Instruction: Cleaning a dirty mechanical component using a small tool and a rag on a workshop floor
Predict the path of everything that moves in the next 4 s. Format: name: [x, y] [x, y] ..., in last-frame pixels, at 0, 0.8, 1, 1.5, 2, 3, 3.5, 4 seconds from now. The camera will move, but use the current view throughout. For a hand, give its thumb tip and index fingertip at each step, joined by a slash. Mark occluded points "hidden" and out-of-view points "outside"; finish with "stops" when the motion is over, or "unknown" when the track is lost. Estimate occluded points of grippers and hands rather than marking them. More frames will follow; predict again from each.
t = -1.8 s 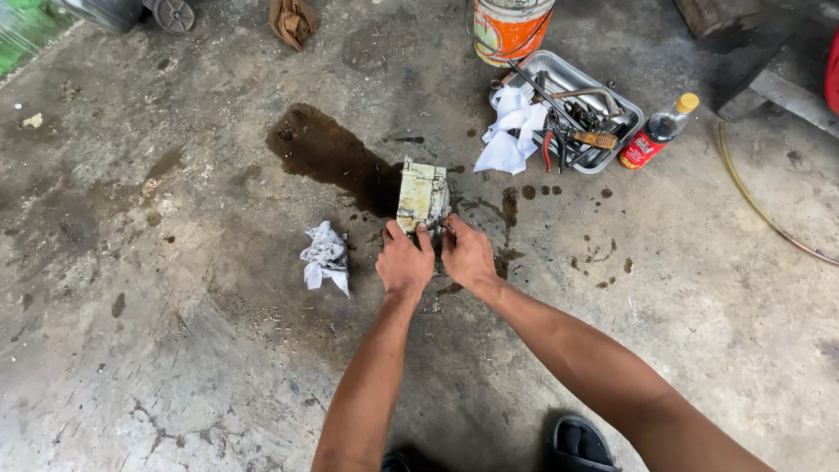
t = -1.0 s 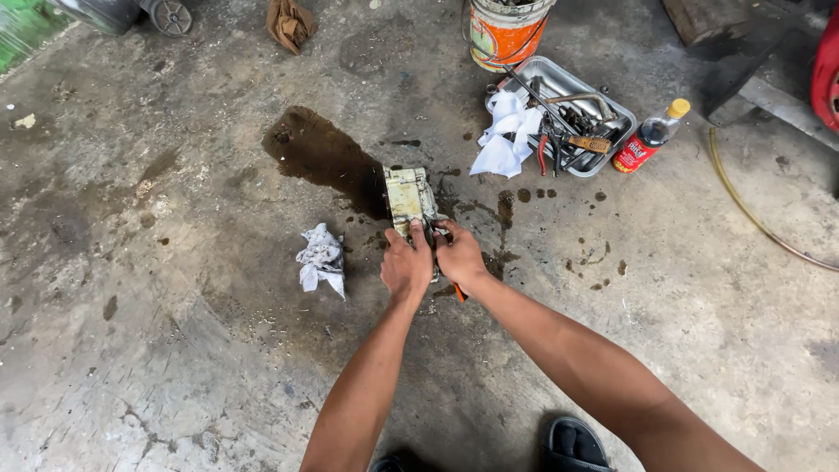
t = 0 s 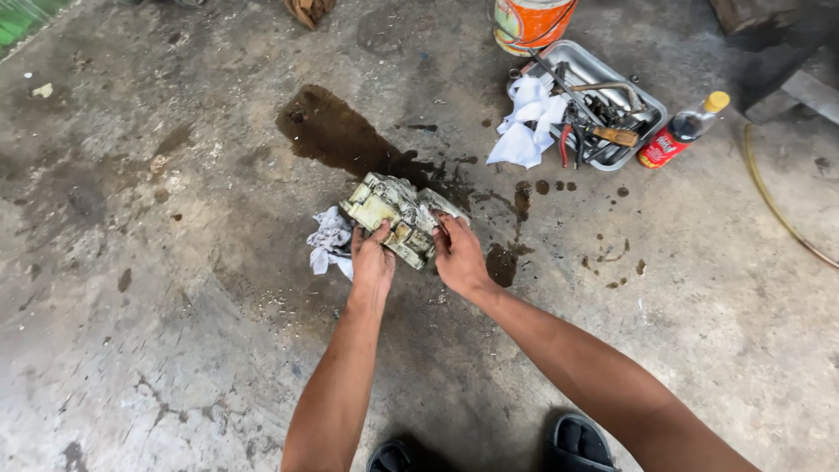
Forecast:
dirty metal engine casing: [401, 218] [415, 225] [419, 225] [423, 221] [434, 213] stops
small orange-handled tool: hidden [498, 269] [502, 272] [505, 258] [516, 254] [513, 250] [524, 247] [525, 247]
left hand: [387, 228]/[372, 222] [420, 248]/[411, 255] [426, 245]/[418, 256] [430, 242]/[422, 247] [432, 239]/[430, 247] [383, 214]/[387, 249] [391, 222]/[401, 253] [390, 225]/[400, 254]
right hand: [436, 231]/[433, 222] [438, 253]/[428, 237] [436, 260]/[426, 246] [448, 248]/[434, 234] [458, 244]/[449, 234] [458, 243]/[444, 231] [458, 243]/[452, 237] [461, 243]/[454, 238]

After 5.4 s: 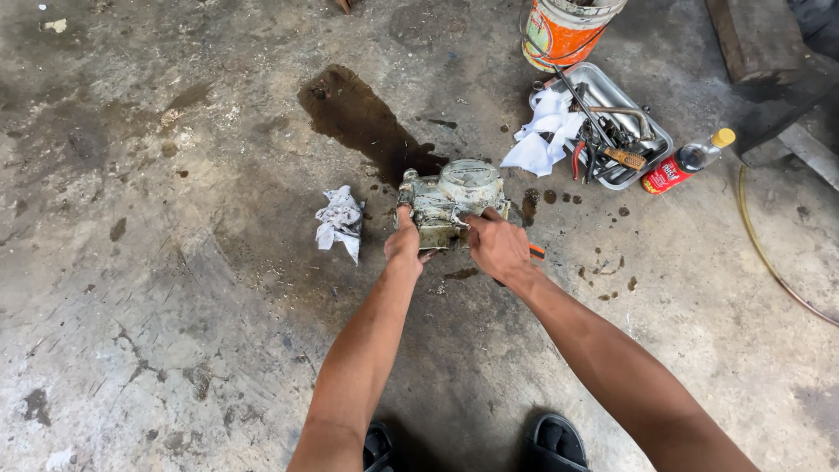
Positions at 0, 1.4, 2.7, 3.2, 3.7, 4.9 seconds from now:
small orange-handled tool: [534, 249] hidden [524, 247] [450, 227] [524, 246] [496, 278]

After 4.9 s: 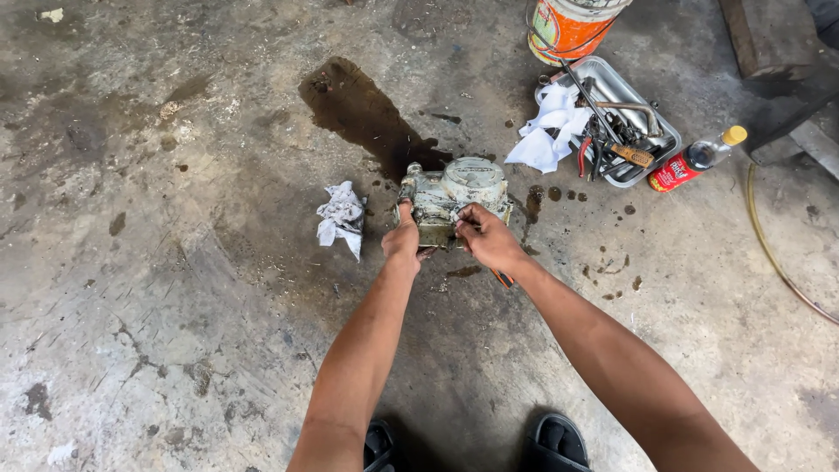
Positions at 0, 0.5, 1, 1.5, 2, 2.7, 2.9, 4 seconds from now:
small orange-handled tool: [499, 277] [472, 223] [469, 224] [459, 228] [524, 251] [521, 239] [522, 242] [528, 224]
left hand: [412, 195]/[407, 239] [407, 215]/[407, 247] [411, 208]/[410, 245] [402, 199]/[405, 232] [402, 204]/[406, 232] [407, 203]/[409, 233] [409, 204]/[412, 234] [406, 197]/[411, 225]

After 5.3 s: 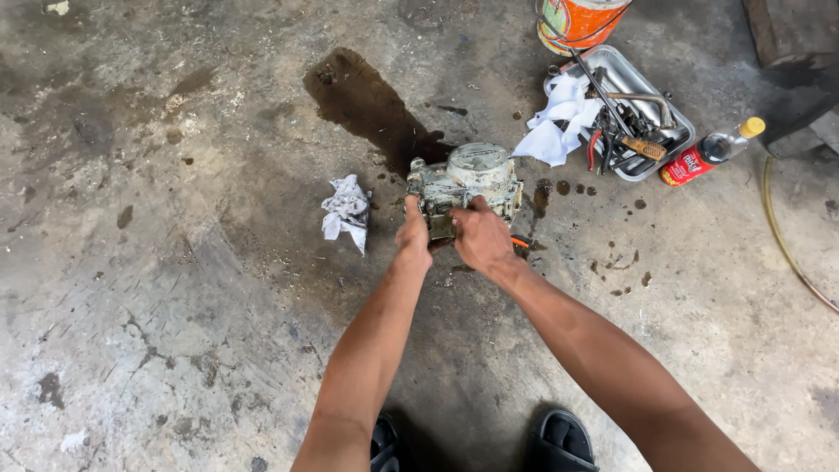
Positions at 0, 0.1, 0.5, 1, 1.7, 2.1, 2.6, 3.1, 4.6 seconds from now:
dirty metal engine casing: [464, 191] [463, 191] [463, 191] [464, 191] [463, 189] [463, 189] [463, 191] [461, 190] [449, 205]
small orange-handled tool: [518, 241] [522, 234] [521, 228] [521, 232] [520, 229] [520, 228] [514, 185] [542, 180] [519, 247]
left hand: [422, 192]/[424, 227] [421, 198]/[422, 229] [423, 188]/[424, 223] [419, 195]/[418, 228] [415, 197]/[422, 221] [415, 197]/[420, 223] [411, 199]/[416, 224] [407, 196]/[412, 223] [402, 180]/[378, 223]
right hand: [458, 223]/[447, 220] [464, 222]/[452, 218] [463, 218]/[452, 215] [458, 218]/[449, 215] [465, 218]/[448, 213] [463, 216]/[451, 211] [502, 186]/[493, 174] [536, 180]/[531, 169] [519, 210]/[513, 207]

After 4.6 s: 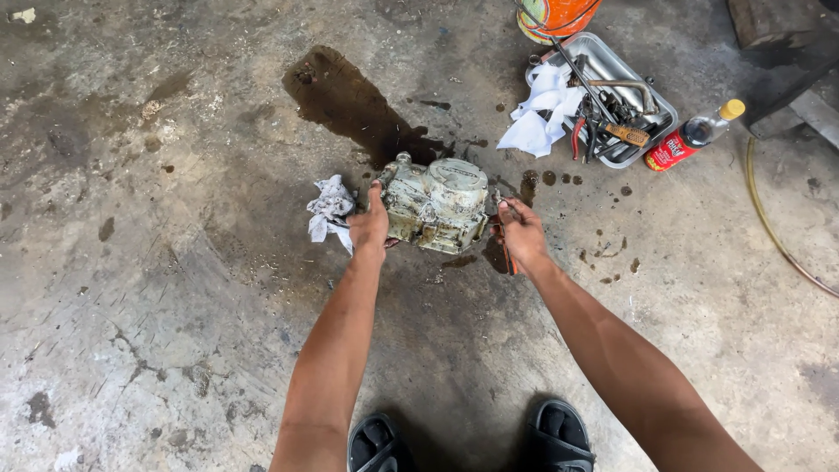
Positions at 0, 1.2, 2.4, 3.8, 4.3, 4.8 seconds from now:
small orange-handled tool: [506, 243] [549, 283] [545, 281] [534, 282] [535, 282] [545, 266]
left hand: [384, 180]/[363, 224] [403, 219]/[382, 258] [412, 224]/[389, 259] [466, 231]/[473, 196] stops
right hand: [504, 206]/[498, 203] [499, 245]/[496, 237] [495, 244]/[490, 239] [491, 244]/[486, 232] [489, 244]/[485, 241] [494, 236]/[490, 231]

